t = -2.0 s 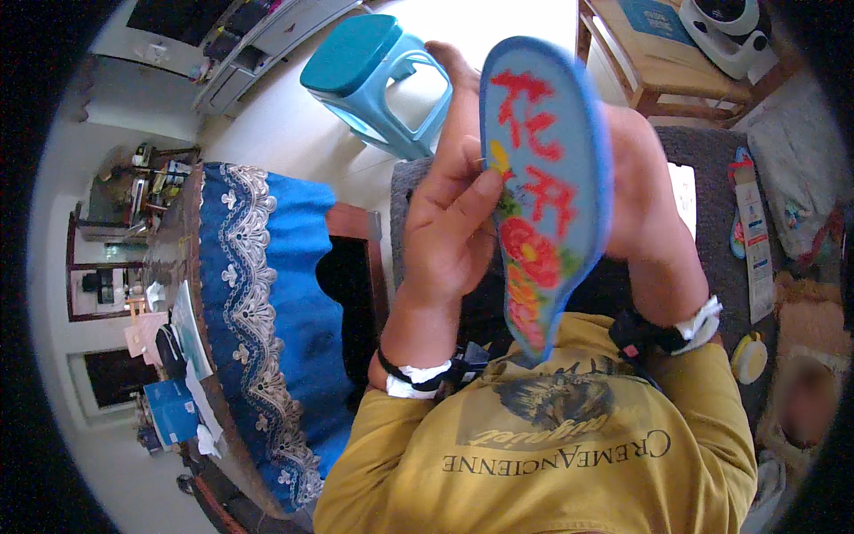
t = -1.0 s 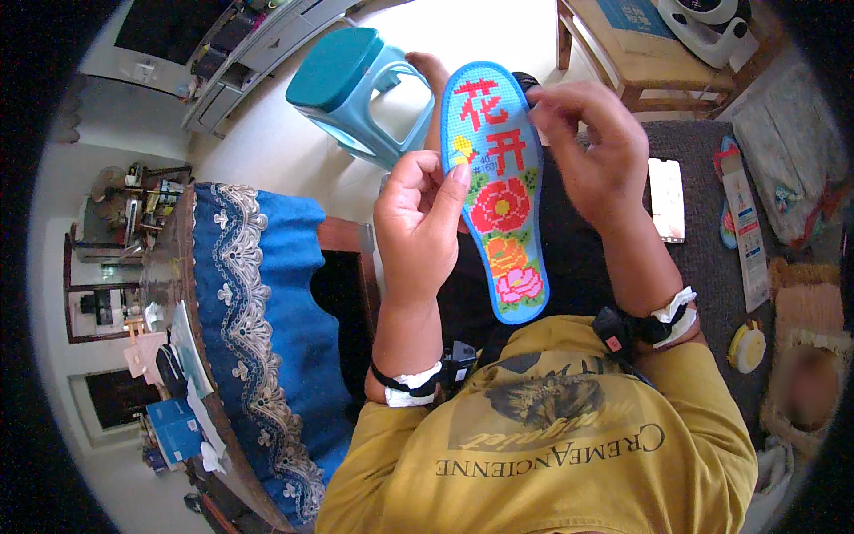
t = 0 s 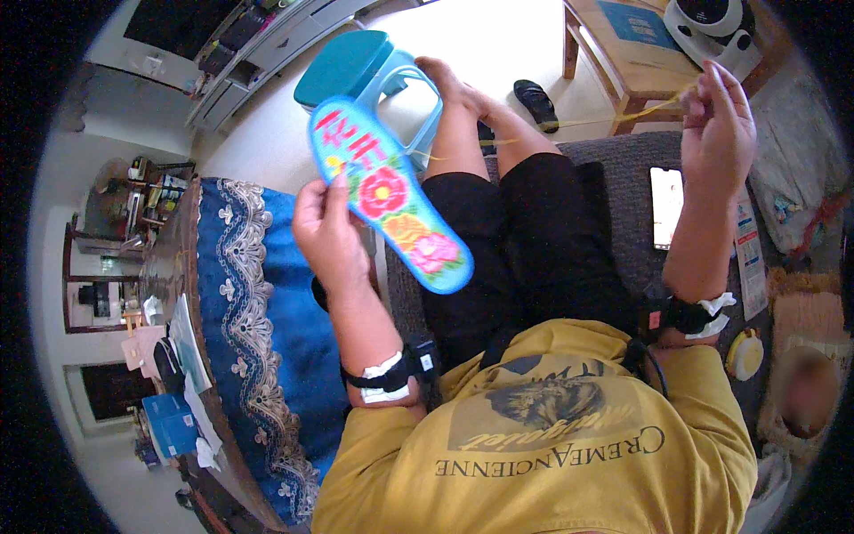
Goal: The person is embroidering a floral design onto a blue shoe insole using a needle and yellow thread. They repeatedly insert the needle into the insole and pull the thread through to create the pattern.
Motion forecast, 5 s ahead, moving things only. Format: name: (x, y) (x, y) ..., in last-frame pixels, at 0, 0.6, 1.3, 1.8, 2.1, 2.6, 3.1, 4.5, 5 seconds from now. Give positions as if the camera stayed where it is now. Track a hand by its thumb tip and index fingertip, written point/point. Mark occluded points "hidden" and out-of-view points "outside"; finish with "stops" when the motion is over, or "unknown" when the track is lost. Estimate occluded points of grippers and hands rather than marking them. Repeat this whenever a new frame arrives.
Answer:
blue floral insole: (383, 190) (506, 184) (507, 183) (508, 181) (507, 180) (528, 184) (538, 191) (406, 224) (407, 225)
needle with yellow thread: (683, 95) (497, 149) (496, 150) (497, 149) (501, 141) (519, 164) (528, 182) (459, 182) (461, 183)
left hand: (340, 177)/(342, 177) (480, 170)/(455, 168) (485, 176)/(458, 170) (486, 177)/(461, 170) (487, 169)/(469, 166) (489, 170)/(483, 159) (502, 176)/(501, 154) (382, 169)/(437, 161) (392, 171)/(432, 157)
right hand: (711, 74)/(705, 63) (537, 167)/(529, 158) (539, 165)/(531, 156) (539, 167)/(531, 155) (527, 156)/(525, 143) (552, 101)/(531, 100) (553, 119)/(493, 79) (508, 191)/(499, 184) (510, 190)/(499, 183)

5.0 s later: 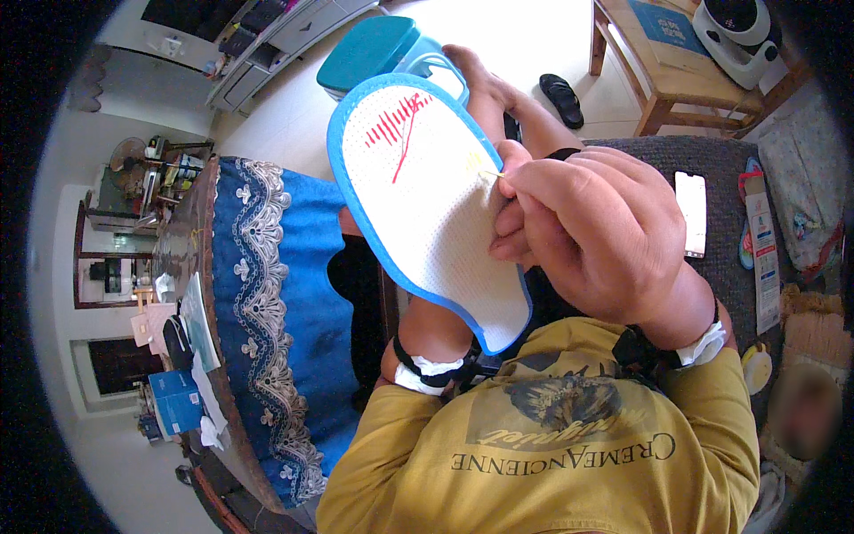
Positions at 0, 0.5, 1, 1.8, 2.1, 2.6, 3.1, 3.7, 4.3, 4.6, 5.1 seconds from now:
blue floral insole: (434, 214) (534, 202) (572, 201) (520, 174) (383, 179) (499, 163) (539, 168) (538, 170) (538, 171) (561, 171) (470, 172)
needle with yellow thread: (492, 174) (493, 163) (513, 150) (545, 132) (705, 79) (615, 154) (532, 135) (533, 137) (532, 132) (553, 153) (642, 102)
left hand: (420, 158)/(462, 146) (479, 161)/(502, 149) (529, 177)/(511, 185) (485, 146)/(476, 155) (347, 163)/(347, 170) (447, 143)/(442, 139) (504, 157)/(485, 148) (507, 164)/(487, 153) (513, 155)/(497, 149) (515, 154)/(512, 141) (408, 147)/(424, 125)
right hand: (542, 184)/(532, 177) (539, 178)/(530, 153) (548, 165)/(531, 132) (577, 117)/(568, 102) (748, 69)/(745, 82) (660, 91)/(650, 76) (574, 163)/(568, 149) (575, 161)/(566, 150) (568, 127)/(569, 118) (579, 119)/(549, 113) (683, 77)/(674, 79)

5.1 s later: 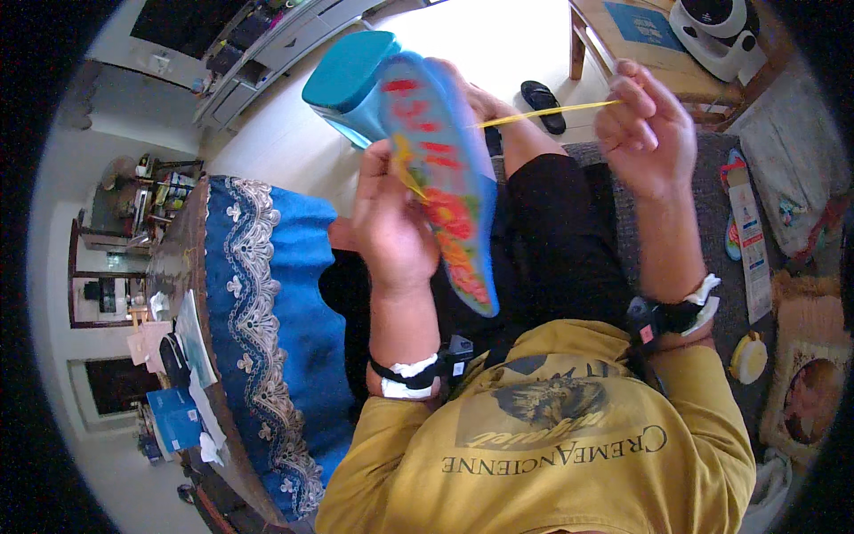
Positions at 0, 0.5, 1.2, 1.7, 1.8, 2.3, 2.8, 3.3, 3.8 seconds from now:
blue floral insole: (443, 184) (323, 247) (401, 223) (493, 216) (522, 205) (527, 207) (498, 189) (377, 191) (453, 177)
needle with yellow thread: (611, 103) (655, 109) (449, 191) (448, 175) (452, 171) (466, 153) (479, 136) (659, 73) (580, 146)
left hand: (382, 164)/(398, 142) (336, 190)/(343, 193) (347, 205)/(472, 174) (444, 169)/(469, 153) (462, 171)/(466, 165) (484, 181)/(468, 195) (468, 157)/(460, 165) (342, 175)/(341, 181) (404, 160)/(400, 156)
right hand: (651, 73)/(642, 76) (685, 76)/(676, 68) (491, 203)/(482, 188) (498, 181)/(493, 165) (503, 170)/(496, 150) (507, 169)/(495, 146) (512, 140)/(504, 125) (693, 50)/(675, 41) (610, 95)/(595, 79)

